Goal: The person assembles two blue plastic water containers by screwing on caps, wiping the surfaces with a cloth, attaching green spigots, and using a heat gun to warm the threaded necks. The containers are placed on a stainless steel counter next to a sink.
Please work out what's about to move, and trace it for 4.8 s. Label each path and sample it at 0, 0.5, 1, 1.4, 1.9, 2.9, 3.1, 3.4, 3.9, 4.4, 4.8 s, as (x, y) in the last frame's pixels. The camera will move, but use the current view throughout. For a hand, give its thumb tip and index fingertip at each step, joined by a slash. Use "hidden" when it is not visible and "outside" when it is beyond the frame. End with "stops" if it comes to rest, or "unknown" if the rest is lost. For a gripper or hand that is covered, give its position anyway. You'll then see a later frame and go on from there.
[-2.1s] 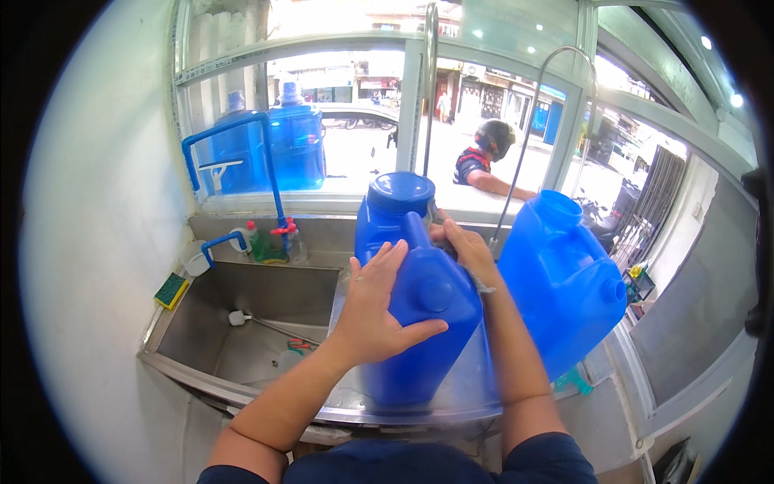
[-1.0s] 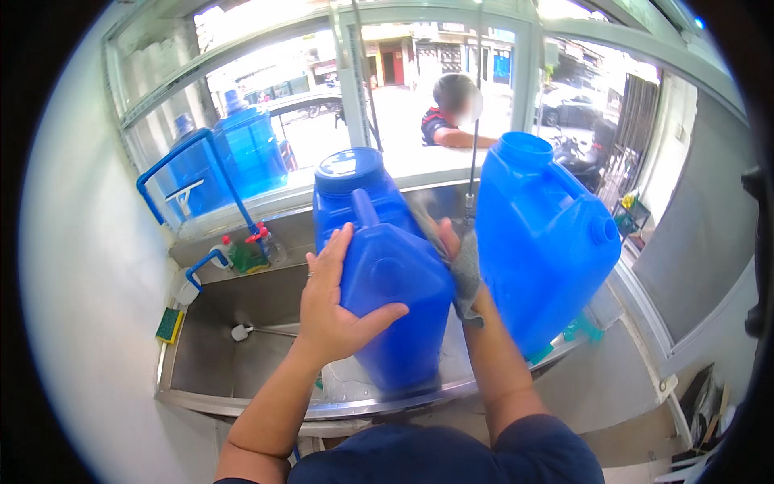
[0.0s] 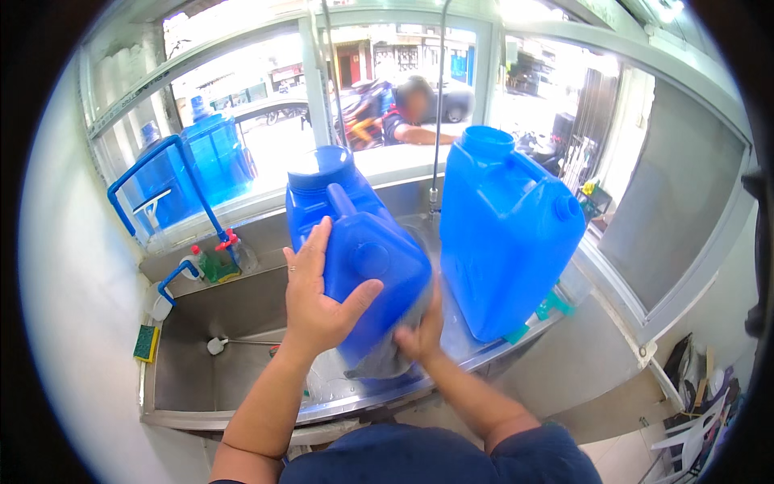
dark blue capped water container: (359, 264) (352, 260) (359, 260) (373, 256) (360, 261) (369, 256) stops
gray cloth: (397, 341) (396, 273) (394, 281) (449, 245) (412, 249) (333, 298) (359, 329) (384, 268) (355, 355) (458, 312) (456, 299)
left hand: (378, 287)/(325, 219) (271, 176)/(286, 179) (278, 202)/(297, 206) (290, 268)/(282, 256) (286, 278)/(285, 260) (254, 344)/(277, 339) (241, 354)/(264, 351) (249, 358)/(270, 357) (270, 368)/(291, 369) (294, 331)/(271, 306) (343, 292)/(274, 275)
right hand: (390, 331)/(427, 270) (327, 319)/(390, 272) (374, 310)/(410, 253) (427, 228)/(475, 211) (347, 253)/(389, 198) (341, 333)/(344, 326) (352, 341)/(345, 328) (370, 273)/(395, 226) (342, 333)/(363, 309) (467, 286)/(441, 276) (474, 256)/(459, 253)

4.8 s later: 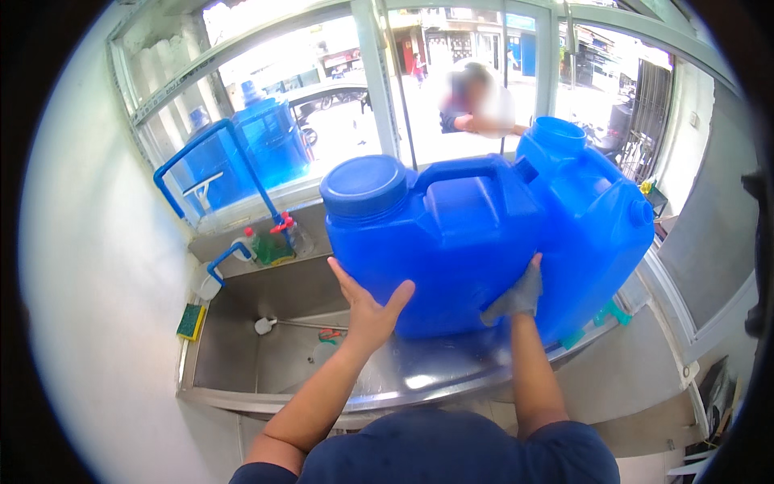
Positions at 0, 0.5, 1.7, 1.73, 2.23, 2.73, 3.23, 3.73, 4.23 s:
dark blue capped water container: (435, 252) (424, 237) stops
gray cloth: (516, 298) (501, 252) (355, 343) (348, 338) (328, 328) (312, 348) (305, 341) (299, 329) (295, 340)
left hand: (404, 285)/(332, 262) (332, 205)/(347, 206) (381, 355)/(354, 314) (371, 350)/(355, 313) (304, 309)/(333, 307) (312, 353)/(311, 326) (310, 355)/(314, 343) (282, 319)/(294, 313) (302, 369)/(284, 328)
right hand: (539, 254)/(523, 249) (468, 249)/(512, 205) (345, 332)/(328, 305) (334, 325)/(319, 294) (324, 339)/(324, 338) (302, 362)/(304, 361) (305, 344)/(308, 337) (295, 338)/(303, 326) (291, 356)/(296, 355)

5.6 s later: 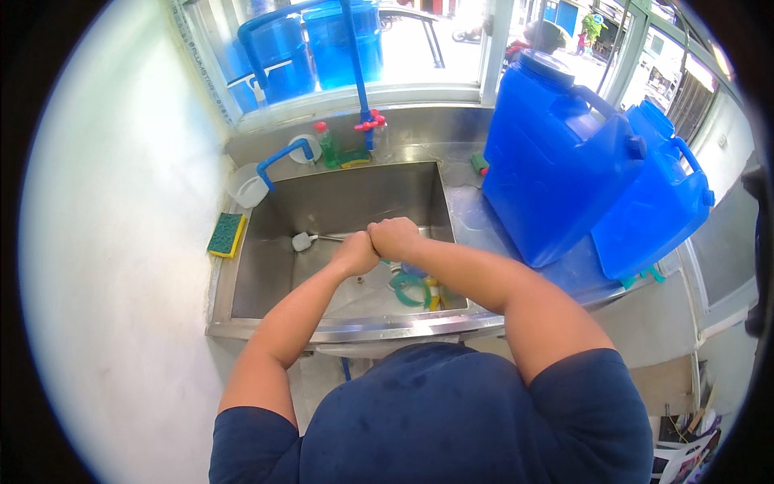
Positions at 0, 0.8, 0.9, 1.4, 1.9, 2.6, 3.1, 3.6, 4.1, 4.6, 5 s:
gray cloth: (374, 246) (381, 238) (387, 243) (452, 243) (596, 283) (569, 159) (593, 233) (587, 338) (588, 380) (556, 380) (535, 351)
left hand: (378, 252)/(374, 248) (389, 244)/(382, 247) (383, 244)/(385, 245) (422, 240)/(426, 219) (523, 295)/(524, 274) (511, 315)/(501, 305) (517, 334)/(510, 316) (514, 351)/(515, 341) (507, 365)/(490, 382) (489, 378)/(488, 378) (479, 355)/(473, 347)
right hand: (380, 246)/(380, 242) (382, 237)/(380, 228) (396, 248)/(392, 232) (466, 263)/(458, 246) (578, 273)/(573, 272) (616, 166)/(621, 155) (577, 233)/(565, 224) (567, 330)/(561, 325) (545, 373)/(542, 355) (534, 392)/(545, 367) (527, 350)/(530, 339)

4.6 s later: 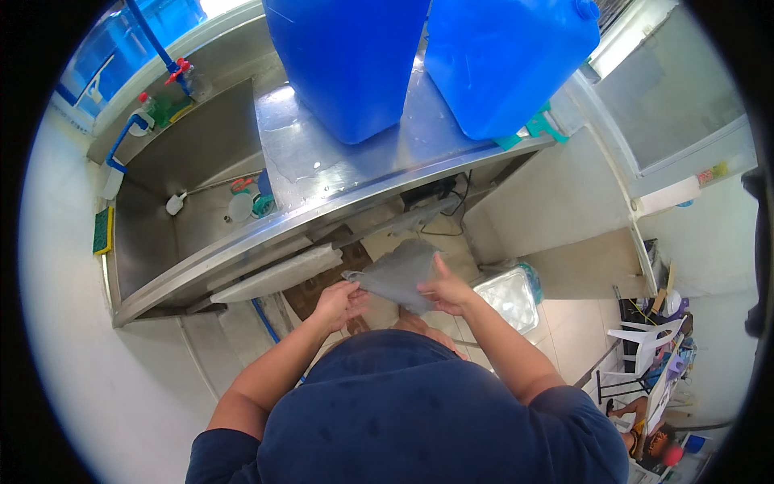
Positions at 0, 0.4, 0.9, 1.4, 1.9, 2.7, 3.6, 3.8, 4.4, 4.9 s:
dark blue capped water container: (345, 60) (345, 60) (345, 60) (345, 60) (345, 60) (345, 60) (345, 60) (345, 60) (345, 60) (339, 22)
gray cloth: (399, 275) (384, 241) (375, 229) (403, 215) (403, 215) hidden hidden hidden hidden hidden
green plastic cap seal: hidden hidden hidden hidden (543, 134) (442, 9) outside outside outside outside
left hand: (358, 284)/(360, 283) (347, 259)/(343, 252) (371, 285)/(348, 275) (315, 298)/(307, 298) (341, 244)/(333, 228) (438, 18)/outside outside outside outside outside/(273, 5)
right hand: (420, 290)/(434, 258) (401, 242)/(412, 229) (390, 243)/(407, 218) (492, 241)/(489, 248) (528, 137)/(535, 141) (487, 25)/(488, 17) outside outside (338, 48)/outside (335, 106)/(423, 33)

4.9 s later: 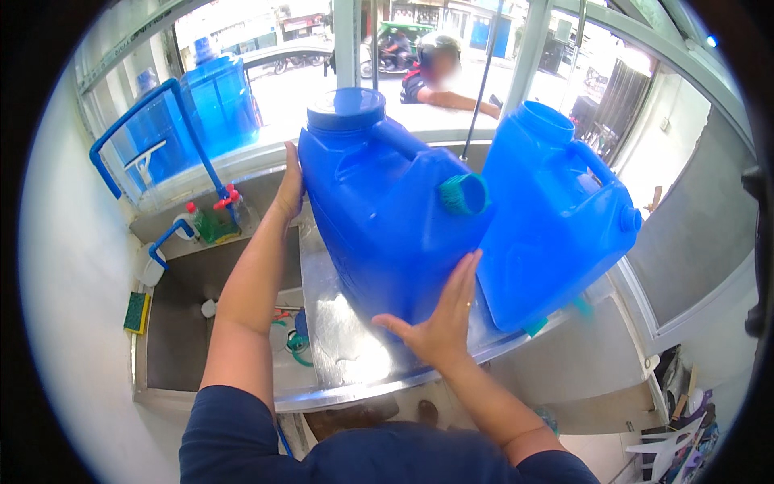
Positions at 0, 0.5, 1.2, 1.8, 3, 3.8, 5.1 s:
dark blue capped water container: (389, 218) (387, 236) (392, 240) stops
green plastic spigot seal: (535, 325) (535, 325) (535, 325) (529, 329) (325, 361) stops
left hand: (287, 144)/(324, 154) (263, 230)/(289, 225) (291, 310)/(279, 283) (342, 373)/(275, 331) (319, 366)/(315, 358) (338, 362)/(336, 359) (327, 364)/(330, 368)
right hand: (381, 320)/(470, 259) (458, 296)/(510, 237) (473, 267)/(492, 250) (530, 329)/(539, 329) (343, 357)/(346, 351) (348, 365)/(344, 349) (345, 357)/(348, 350)

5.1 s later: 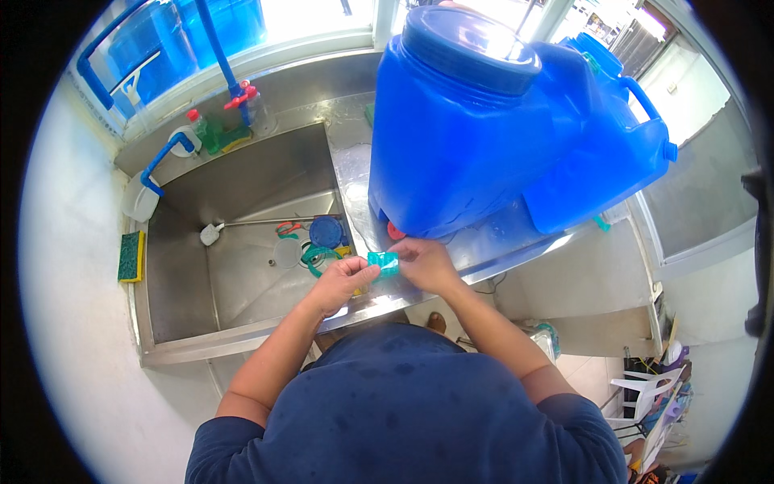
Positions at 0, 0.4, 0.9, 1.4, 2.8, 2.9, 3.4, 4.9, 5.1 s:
green plastic spigot seal: (383, 263) (387, 258) (387, 233) (389, 238) (390, 238) (390, 239) (394, 234) (379, 232) (382, 233)
left hand: (375, 269)/(375, 274) (377, 260)/(376, 257) (388, 244)/(384, 236) (390, 249)/(384, 232) (389, 242)/(380, 226) (387, 241)/(379, 225) (396, 242)/(384, 224) (373, 227)/(372, 220) (375, 226)/(373, 220)
right hand: (394, 260)/(394, 252) (398, 256)/(400, 250) (442, 275)/(443, 267) (451, 281)/(451, 273) (458, 280)/(459, 273) (458, 281)/(458, 273) (426, 270)/(429, 262) (388, 247)/(391, 244) (394, 242)/(394, 242)

